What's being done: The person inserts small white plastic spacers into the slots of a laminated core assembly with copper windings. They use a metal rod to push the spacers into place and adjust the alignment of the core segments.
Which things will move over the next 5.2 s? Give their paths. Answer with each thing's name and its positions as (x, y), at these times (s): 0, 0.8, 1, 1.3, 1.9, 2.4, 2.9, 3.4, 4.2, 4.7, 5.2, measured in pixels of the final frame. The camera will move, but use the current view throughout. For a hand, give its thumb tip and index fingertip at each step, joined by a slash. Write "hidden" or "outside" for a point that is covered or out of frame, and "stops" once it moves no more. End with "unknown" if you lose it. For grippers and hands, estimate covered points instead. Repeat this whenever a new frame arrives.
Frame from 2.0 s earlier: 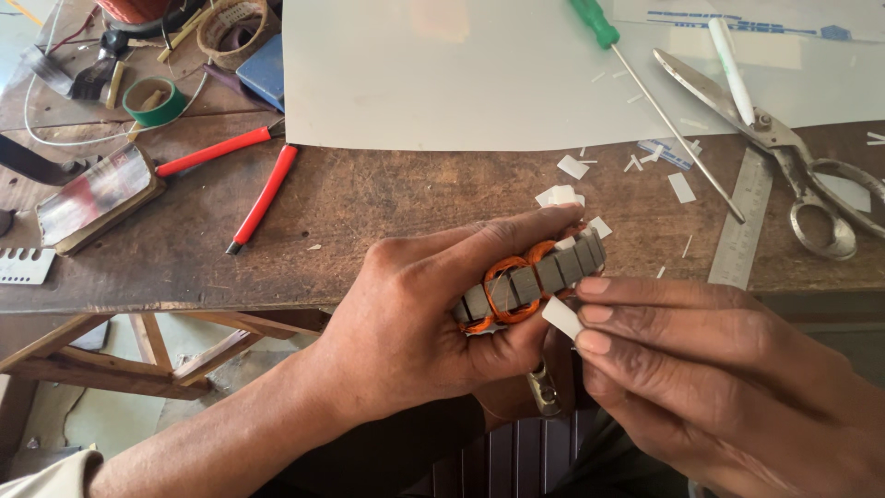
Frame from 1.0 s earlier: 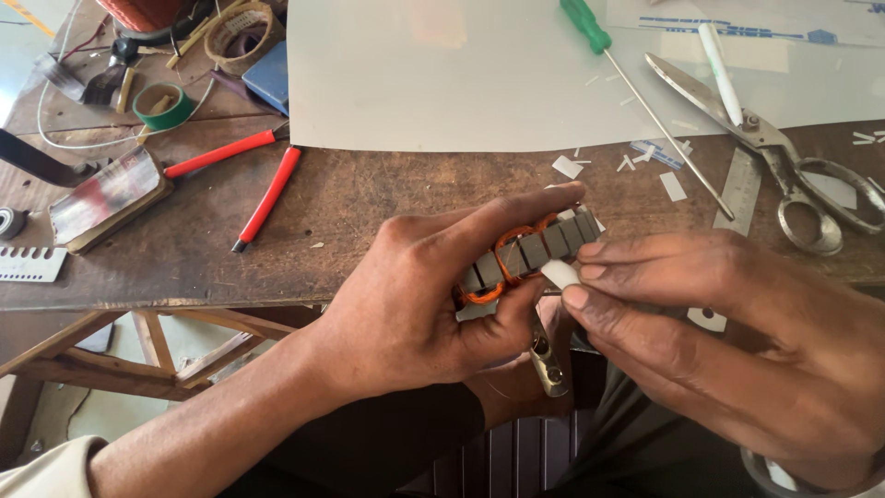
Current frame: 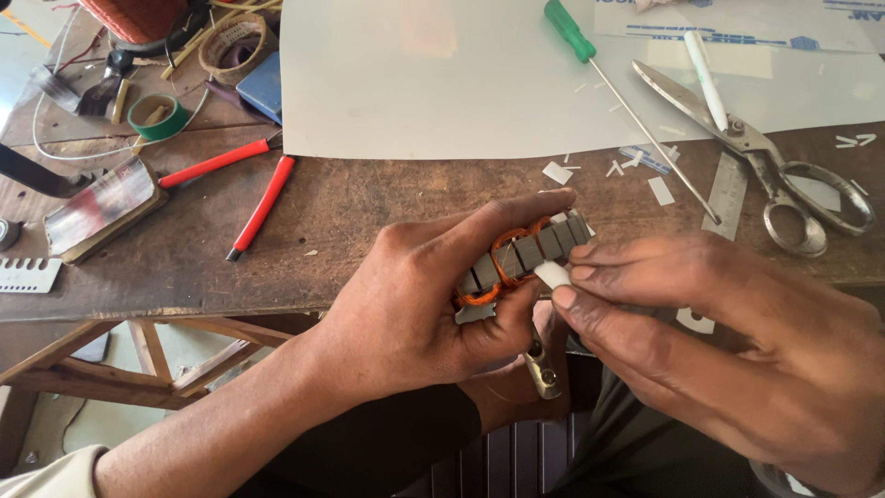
laminated stator core with copper windings and shaft: (520, 259) (523, 264) (530, 272) (534, 289) (519, 321) (520, 324) (521, 323) (511, 219) (481, 229) (480, 215) (480, 215)
small white plastic spacer: (552, 275) (549, 308) (548, 316) (547, 329) (551, 352) (550, 356) (545, 347) (523, 244) (496, 223) (498, 196) (501, 200)
left hand: (526, 296)/(558, 189) (550, 319)/(549, 185) (556, 326)/(555, 191) (570, 358)/(553, 209) (567, 413)/(559, 273) (568, 415)/(566, 275) (560, 407)/(558, 276) (478, 220)/(487, 131) (481, 264)/(489, 125) (474, 249)/(488, 109) (479, 248)/(487, 111)
right hand: (601, 365)/(576, 317) (576, 310)/(567, 265) (581, 337)/(569, 286) (577, 358)/(570, 307) (558, 365)/(572, 309) (561, 364)/(580, 326) (561, 347)/(580, 310) (527, 284)/(572, 186) (566, 257)/(536, 215) (569, 226)/(537, 196) (558, 217)/(563, 178)

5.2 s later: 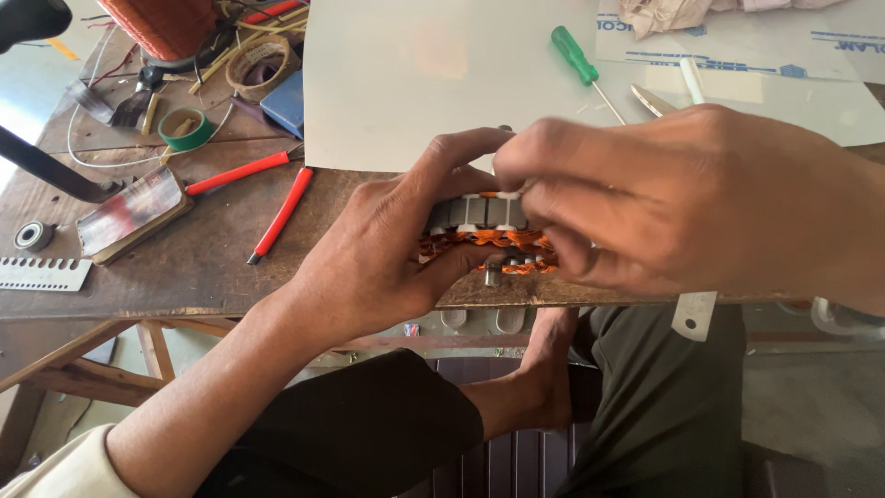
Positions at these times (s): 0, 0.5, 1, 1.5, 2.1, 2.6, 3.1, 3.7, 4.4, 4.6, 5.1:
laminated stator core with copper windings and shaft: (487, 225) (490, 226) (496, 232) (488, 229) (484, 233) (483, 228) (484, 231) (479, 228) (477, 224) (477, 225) (468, 220)
small white plastic spacer: (507, 212) (508, 212) (490, 194) (492, 213) (490, 223) (487, 216) (490, 222) (485, 218) (459, 216) (452, 216) (428, 222)
left hand: (485, 257)/(495, 129) (492, 255)/(511, 152) (477, 254)/(517, 208) (480, 269)/(520, 235) (474, 285)/(512, 250) (472, 274)/(520, 243) (481, 271)/(515, 253) (488, 270)/(519, 246) (468, 266)/(511, 241) (465, 259)/(510, 235) (500, 260)/(508, 150)
right hand: (561, 229)/(566, 192) (566, 241)/(567, 220) (558, 248)/(544, 211) (566, 248)/(533, 212) (559, 246)/(534, 222) (553, 244)/(544, 217) (558, 258)/(539, 221) (550, 252)/(533, 215) (526, 263)/(517, 221) (529, 259)/(521, 226) (541, 252)/(528, 204)

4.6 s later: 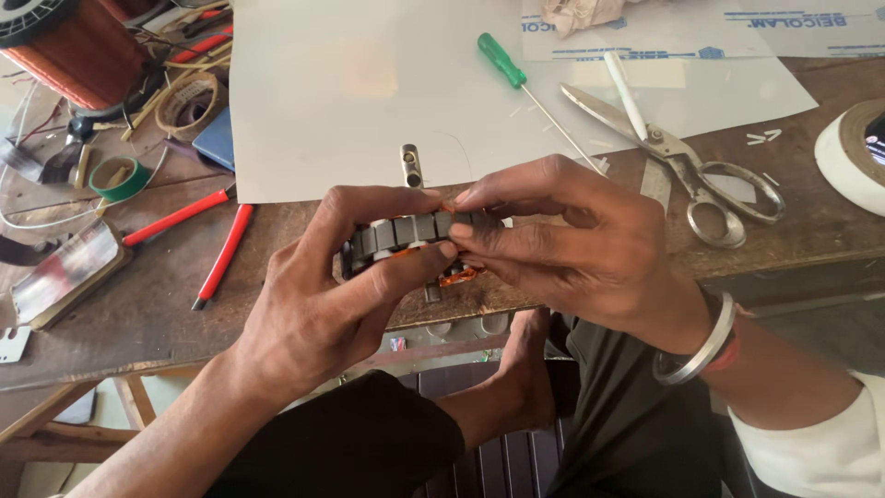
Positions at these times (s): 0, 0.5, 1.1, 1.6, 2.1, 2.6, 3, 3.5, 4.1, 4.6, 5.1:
laminated stator core with copper windings and shaft: (418, 241) (411, 236) (413, 241) (414, 237) (416, 244) (405, 248) (411, 260) (409, 262) (413, 261) (415, 270) (418, 282)
small white plastic spacer: (391, 235) (371, 243) (380, 233) (382, 225) (400, 235) (370, 246) (389, 262) (389, 263) (389, 265) (395, 272) (405, 283)
small white plastic spacer: hidden hidden (493, 227) (524, 259) (565, 254) (478, 248) (428, 244) (430, 253) (435, 248) (438, 269) (451, 299)
small white plastic spacer: hidden (522, 246) (545, 242) (537, 237) stops
left hand: (416, 274)/(449, 247) (448, 272)/(440, 163) (424, 270)/(418, 195) (427, 261)/(420, 191) (425, 278)/(445, 198) (408, 264)/(435, 201) (417, 293)/(449, 215) (415, 294)/(445, 212) (413, 297)/(440, 223) (424, 303)/(444, 230) (429, 314)/(465, 230)
right hand: (474, 268)/(456, 238) (483, 260)/(462, 216) (553, 322)/(555, 249) (544, 321)/(541, 278) (593, 266)/(580, 233) (506, 244)/(496, 235) (481, 228)/(466, 220) (483, 240)/(467, 229) (482, 237)/(467, 227) (484, 254)/(459, 254) (504, 290)/(482, 278)

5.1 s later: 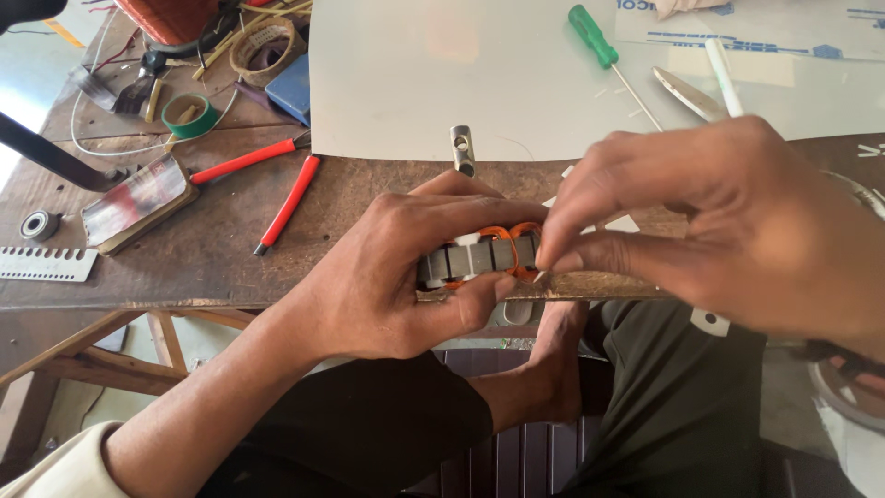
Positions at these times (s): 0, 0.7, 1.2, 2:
small white plastic spacer: (470, 257) (451, 247) (452, 253) (462, 270)
small white plastic spacer: (539, 277) (556, 291) (541, 278) (519, 283)
left hand: (493, 291)/(540, 210) (521, 274)/(535, 207) (520, 278)/(526, 199) (504, 291)/(533, 199)
right hand: (575, 277)/(555, 262) (593, 301)/(589, 282) (564, 301)/(575, 283) (540, 338)/(547, 305)

